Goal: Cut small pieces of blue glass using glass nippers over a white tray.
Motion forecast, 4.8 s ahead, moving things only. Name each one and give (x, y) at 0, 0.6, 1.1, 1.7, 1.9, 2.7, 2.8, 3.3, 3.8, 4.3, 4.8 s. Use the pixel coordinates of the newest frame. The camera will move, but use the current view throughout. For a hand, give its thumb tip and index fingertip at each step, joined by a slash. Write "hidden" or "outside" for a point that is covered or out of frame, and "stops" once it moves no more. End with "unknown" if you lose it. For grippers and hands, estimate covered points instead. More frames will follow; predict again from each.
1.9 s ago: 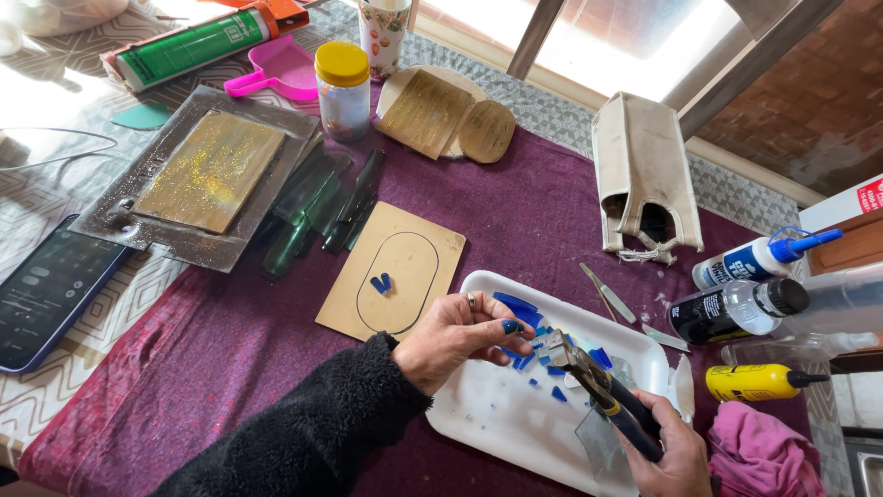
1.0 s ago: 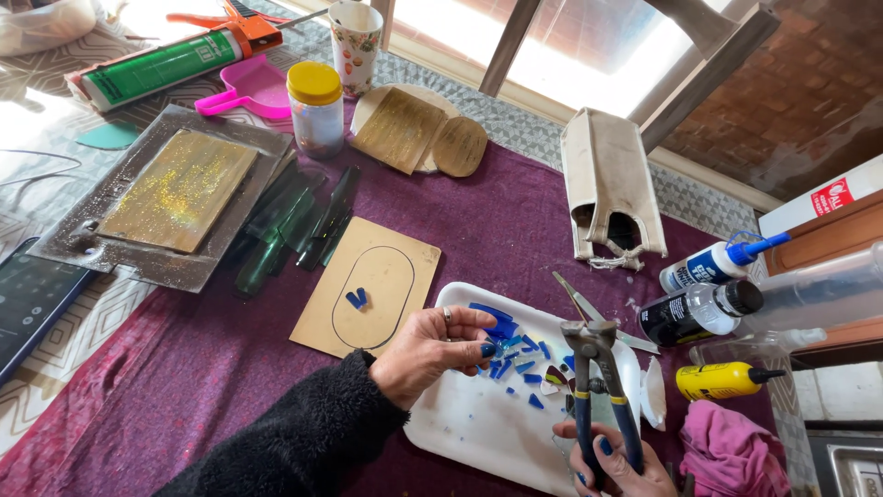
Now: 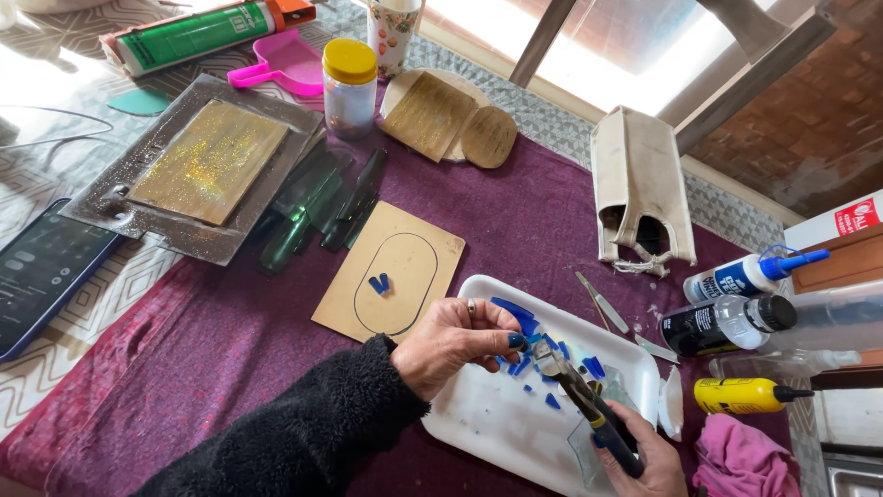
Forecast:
left hand: (513, 338)/(515, 334) (511, 348)/(518, 339) (513, 357)/(518, 345) (510, 357)/(514, 348) (511, 357)/(514, 347) (507, 355)/(512, 349) (508, 353)/(512, 348) (511, 352)/(515, 349) (505, 346)/(501, 341) (504, 341)/(509, 327) (507, 352)/(509, 343)

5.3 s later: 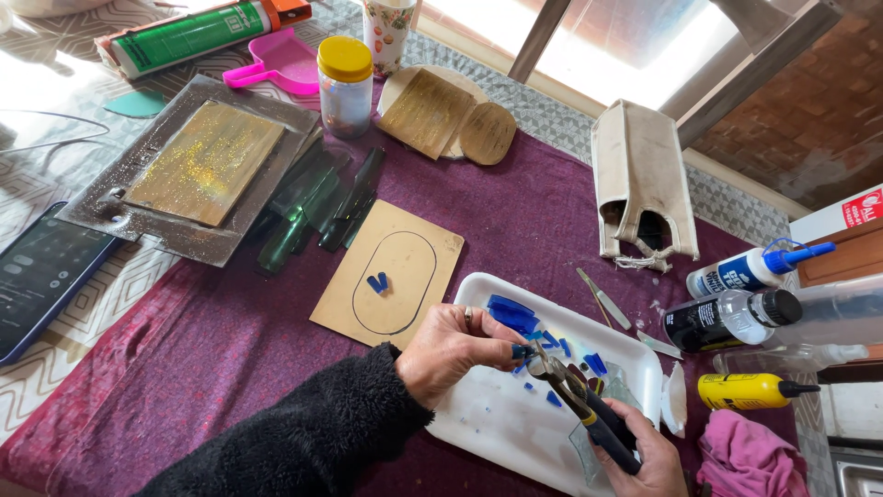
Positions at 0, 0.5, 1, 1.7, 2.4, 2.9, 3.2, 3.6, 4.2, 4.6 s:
left hand: (513, 360)/(518, 348) (513, 362)/(518, 350) (511, 360)/(515, 349) (515, 346)/(516, 338) (508, 335)/(511, 306) (513, 346)/(512, 317) (514, 347)/(512, 320) stops

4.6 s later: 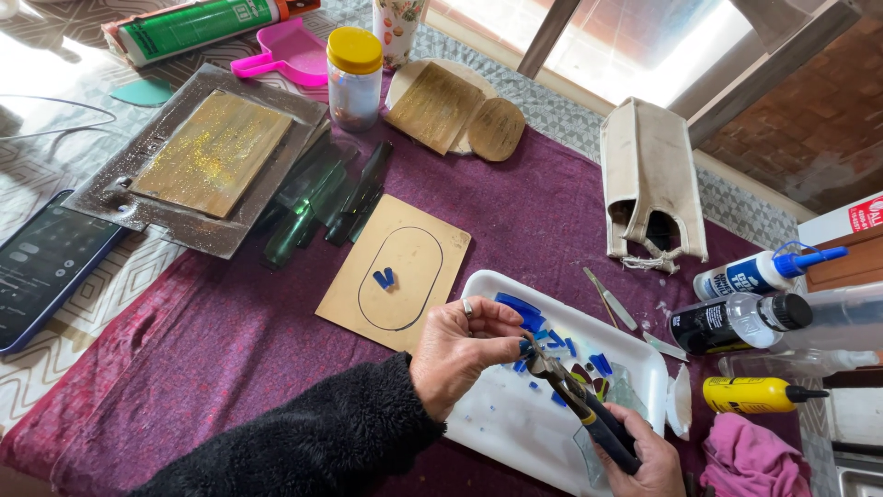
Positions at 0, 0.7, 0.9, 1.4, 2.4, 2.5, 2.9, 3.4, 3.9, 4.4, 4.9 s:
small blue glass piece: (531, 342) (531, 341) (531, 342) (532, 340) (525, 332) (520, 328) (527, 329) (528, 325) (538, 342) stops
left hand: (522, 347)/(516, 323) (524, 345)/(520, 323) (524, 347)/(520, 325) (525, 346)/(525, 323) (512, 338)/(511, 304) (512, 337)/(511, 303) (518, 339)/(521, 312) (515, 331)/(527, 313) (526, 349)/(534, 336) stops

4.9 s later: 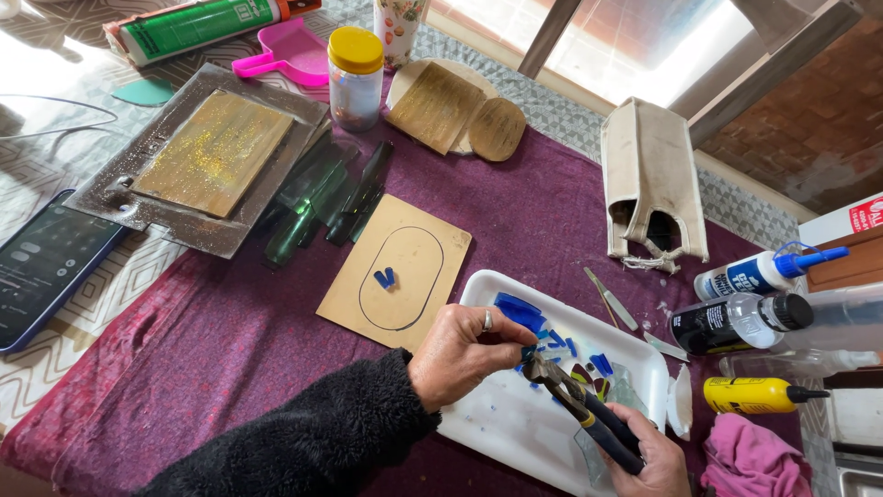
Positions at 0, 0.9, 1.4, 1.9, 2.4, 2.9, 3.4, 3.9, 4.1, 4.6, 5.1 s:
glass nippers with blue and yellow handles: (581, 405) (578, 402) (579, 401) (581, 400) (604, 379) (588, 371) (586, 377) (605, 387) (660, 384) (686, 391) (678, 392)
small blue glass piece: (533, 348) (530, 343) (530, 342) (535, 335) (411, 272) (373, 282) (371, 290) (381, 285) (390, 284) (417, 282) (417, 282)
left hand: (524, 353)/(532, 342) (522, 349)/(530, 339) (523, 350)/(530, 338) (521, 341)/(528, 329) (407, 270)/(409, 256) (370, 280)/(363, 275) (361, 287)/(354, 269) (378, 279)/(365, 263) (398, 275)/(385, 257) (502, 343)/(526, 336) (501, 343)/(543, 340)
right hand: (598, 443)/(607, 405) (594, 442)/(604, 406) (596, 440)/(604, 405) (598, 440)/(604, 406) (627, 392)/(628, 372) (626, 367)/(615, 350) (609, 393)/(594, 381) (615, 405)/(612, 394) (645, 413)/(644, 398) (664, 410)/(660, 394) (661, 411)/(656, 395)

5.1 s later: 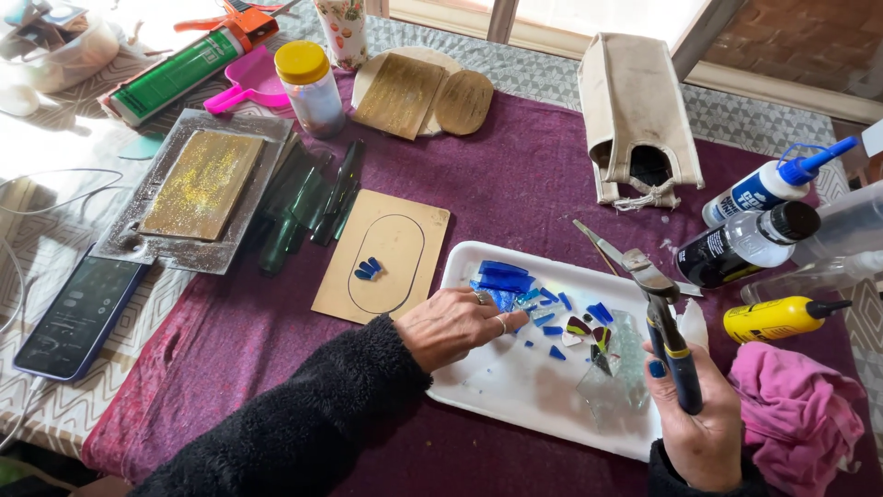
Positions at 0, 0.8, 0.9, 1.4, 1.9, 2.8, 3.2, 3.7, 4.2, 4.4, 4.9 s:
glass nippers with blue and yellow handles: (669, 341) (659, 336) (664, 335) (678, 330) (675, 333) (632, 335) (616, 341) (628, 337) (610, 347) (611, 350) (603, 354)
tapered light blue glass shard: hidden hidden (508, 319) (510, 318) (521, 372) stops
small blue glass shard: hidden hidden hidden hidden hidden (523, 290) (514, 295) (522, 279) (521, 298) (523, 299) (523, 309)
left hand: (482, 318)/(522, 309) (486, 330)/(497, 325) (488, 329)/(500, 319) (494, 324)/(519, 309) (548, 319)/(544, 320) (510, 289)/(523, 283) (502, 291)/(510, 290) (511, 289)/(526, 269) (514, 301)/(522, 288) (517, 304)/(524, 290) (512, 312)/(524, 299)
right hand: (651, 363)/(648, 348) (647, 363)/(645, 347) (650, 362)/(648, 347) (660, 359)/(657, 344) (659, 358)/(657, 343) (637, 368)/(648, 343) (632, 375)/(648, 342) (646, 373)/(663, 339) (634, 383)/(644, 347) (637, 383)/(645, 347) (631, 390)/(642, 347)

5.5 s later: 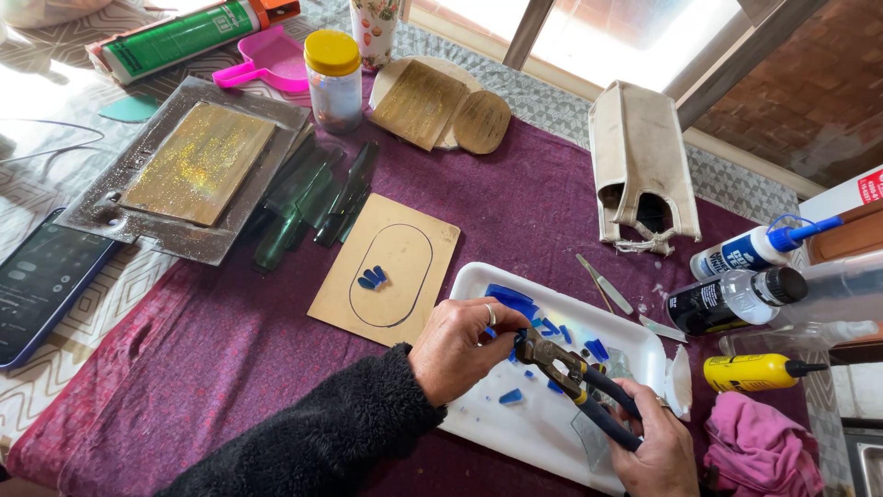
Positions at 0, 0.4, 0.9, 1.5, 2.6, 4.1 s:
left hand: (513, 339)/(526, 326) (515, 339)/(527, 326) (505, 326)/(509, 318) (513, 332)/(517, 323) (515, 343)/(532, 335) (513, 338)/(532, 328)

